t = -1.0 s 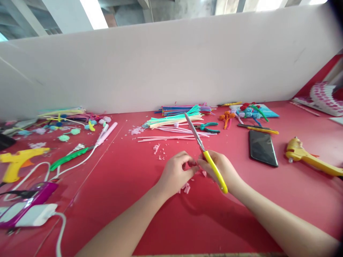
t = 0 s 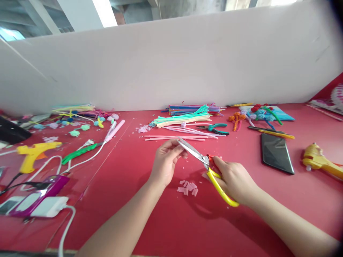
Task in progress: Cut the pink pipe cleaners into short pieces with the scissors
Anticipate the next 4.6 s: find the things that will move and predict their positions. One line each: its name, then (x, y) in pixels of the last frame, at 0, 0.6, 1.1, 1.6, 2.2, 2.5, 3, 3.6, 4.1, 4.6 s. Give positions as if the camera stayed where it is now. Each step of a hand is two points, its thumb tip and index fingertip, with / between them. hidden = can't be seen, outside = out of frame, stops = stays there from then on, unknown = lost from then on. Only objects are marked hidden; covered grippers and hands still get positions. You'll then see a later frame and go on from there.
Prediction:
yellow-handled scissors: (206, 163) (207, 163) (207, 162) (216, 152) (211, 157) (209, 158) (210, 152) (216, 151) (205, 160) (205, 161)
small pink piece: (180, 142) (181, 142) (181, 141) (206, 165) (206, 168) (205, 166) (189, 148) (188, 149) (179, 143) (178, 143)
left hand: (183, 148)/(182, 146) (184, 147)/(183, 145) (183, 147)/(184, 145) (205, 164)/(207, 170) (208, 171)/(209, 171) (206, 169)/(207, 169) (189, 152)/(189, 151) (188, 151)/(188, 151) (182, 148)/(183, 148) (181, 147)/(182, 148)
right hand: (210, 174)/(216, 172) (210, 174)/(218, 173) (210, 174)/(219, 173) (210, 164)/(209, 166) (211, 168)/(217, 172) (210, 168)/(220, 172) (211, 161)/(220, 166) (215, 159)/(219, 165) (209, 170)/(215, 164) (208, 171)/(214, 165)

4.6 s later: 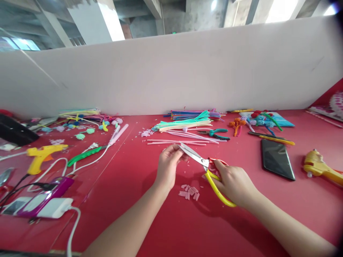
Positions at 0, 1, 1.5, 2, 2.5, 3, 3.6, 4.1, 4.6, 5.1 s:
yellow-handled scissors: (206, 165) (206, 166) (207, 159) (217, 156) (213, 159) (212, 159) (205, 166) (205, 166) (205, 166) (207, 161)
small pink piece: (181, 147) (180, 145) (186, 148) (207, 169) (206, 171) (193, 155) (181, 148) (180, 148) (180, 147) (185, 149)
left hand: (183, 151)/(184, 152) (182, 150)/(183, 150) (185, 151)/(187, 150) (207, 171)/(208, 175) (208, 174)/(207, 176) (193, 157)/(193, 157) (183, 153)/(182, 153) (183, 152)/(183, 152) (183, 152)/(183, 151) (187, 153)/(186, 154)
right hand: (209, 175)/(215, 169) (210, 175)/(216, 171) (210, 168)/(218, 165) (212, 169)/(211, 172) (211, 169)/(212, 175) (213, 170)/(220, 169) (208, 175)/(216, 171) (209, 175)/(216, 172) (209, 175)/(217, 174) (209, 171)/(217, 171)

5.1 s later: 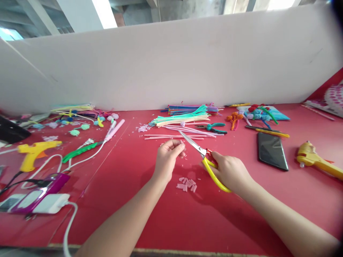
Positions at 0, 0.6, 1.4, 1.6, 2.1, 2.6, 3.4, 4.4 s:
yellow-handled scissors: (204, 154) (209, 151) (215, 149) (214, 150) (210, 154) (220, 144) (210, 154) (209, 155)
small pink piece: (182, 143) (201, 163) hidden hidden hidden hidden hidden hidden
small pink piece: hidden hidden hidden hidden (202, 166) (186, 157) (203, 167) (196, 153)
left hand: (184, 147)/(184, 147) (200, 165)/(200, 168) (177, 177)/(181, 178) (181, 172)/(184, 175) (201, 167)/(201, 171) (186, 157)/(185, 159) (200, 168)/(201, 168) (197, 157)/(196, 158)
right hand: (206, 164)/(214, 164) (208, 161)/(209, 164) (217, 157)/(223, 162) (215, 159)/(221, 163) (208, 168)/(210, 173) (215, 158)/(216, 162) (209, 165)/(212, 169) (209, 165)/(215, 167)

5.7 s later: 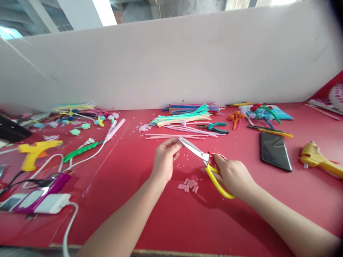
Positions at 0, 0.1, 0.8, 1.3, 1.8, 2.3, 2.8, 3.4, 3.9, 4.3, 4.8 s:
yellow-handled scissors: (206, 159) (206, 159) (206, 158) (214, 151) (214, 154) (207, 156) (206, 159) (207, 159) (207, 154) (213, 157) (213, 157)
small pink piece: (180, 140) (180, 140) (180, 140) (199, 153) (207, 165) (185, 143) (180, 141) (180, 140) (183, 143) (206, 164) (207, 165)
left hand: (182, 144)/(183, 143) (182, 144)/(183, 143) (182, 144)/(182, 143) (199, 154)/(201, 158) (208, 167)/(208, 169) (186, 146)/(185, 146) (183, 146)/(183, 145) (182, 145)/(183, 144) (184, 145)/(184, 147) (206, 164)/(207, 167) (205, 168)/(206, 172)
right hand: (209, 168)/(217, 167) (209, 168)/(217, 167) (210, 167)/(219, 167) (210, 160)/(213, 165) (211, 164)/(213, 168) (209, 166)/(217, 166) (209, 168)/(217, 165) (209, 167)/(218, 166) (209, 162)/(219, 160) (210, 164)/(213, 167) (210, 166)/(214, 170)

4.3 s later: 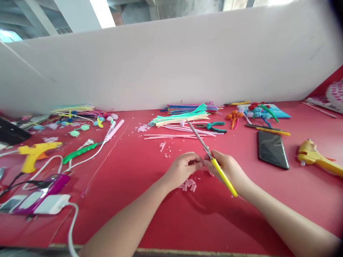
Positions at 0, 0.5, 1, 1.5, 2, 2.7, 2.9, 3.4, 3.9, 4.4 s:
yellow-handled scissors: (211, 156) (211, 157) (206, 157) (203, 160) (202, 159) (202, 160) (202, 159) (206, 153) (216, 149) (212, 155)
small pink piece: (203, 163) (204, 164) (185, 145) (178, 141) (176, 141) (176, 140) (177, 140) (182, 141) (204, 160) (201, 162)
left hand: (203, 163)/(205, 166) (203, 167)/(204, 171) (187, 148)/(186, 148) (180, 146)/(181, 147) (179, 146)/(179, 146) (178, 145)/(179, 146) (178, 145)/(179, 147) (184, 146)/(185, 147) (204, 162)/(207, 166) (202, 162)/(202, 164)

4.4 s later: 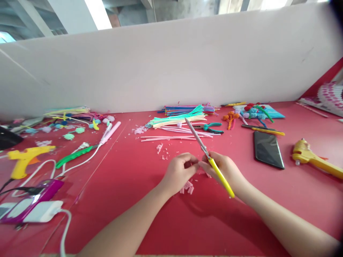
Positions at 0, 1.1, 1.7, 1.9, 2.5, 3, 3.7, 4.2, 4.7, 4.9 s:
yellow-handled scissors: (208, 156) (202, 160) (203, 159) (204, 154) (208, 160) (211, 153) (207, 156) (204, 164) (207, 160) (210, 158)
small pink piece: (198, 163) (175, 142) (176, 142) (179, 143) (201, 166) hidden hidden hidden hidden hidden
left hand: (198, 164)/(199, 166) (177, 147)/(178, 146) (177, 147)/(179, 145) (179, 147)/(179, 146) (200, 169)/(200, 172) (187, 168)/(188, 168) (190, 188)/(195, 191) (195, 176)/(197, 174) (194, 171)/(199, 168) (192, 168)/(196, 168)
right hand: (204, 165)/(208, 169) (204, 169)/(212, 166) (205, 168)/(214, 167) (205, 165)/(214, 165) (204, 166)/(207, 169) (215, 160)/(219, 163) (212, 164)/(216, 164) (205, 171)/(208, 175) (205, 170)/(209, 174) (207, 168)/(211, 173)

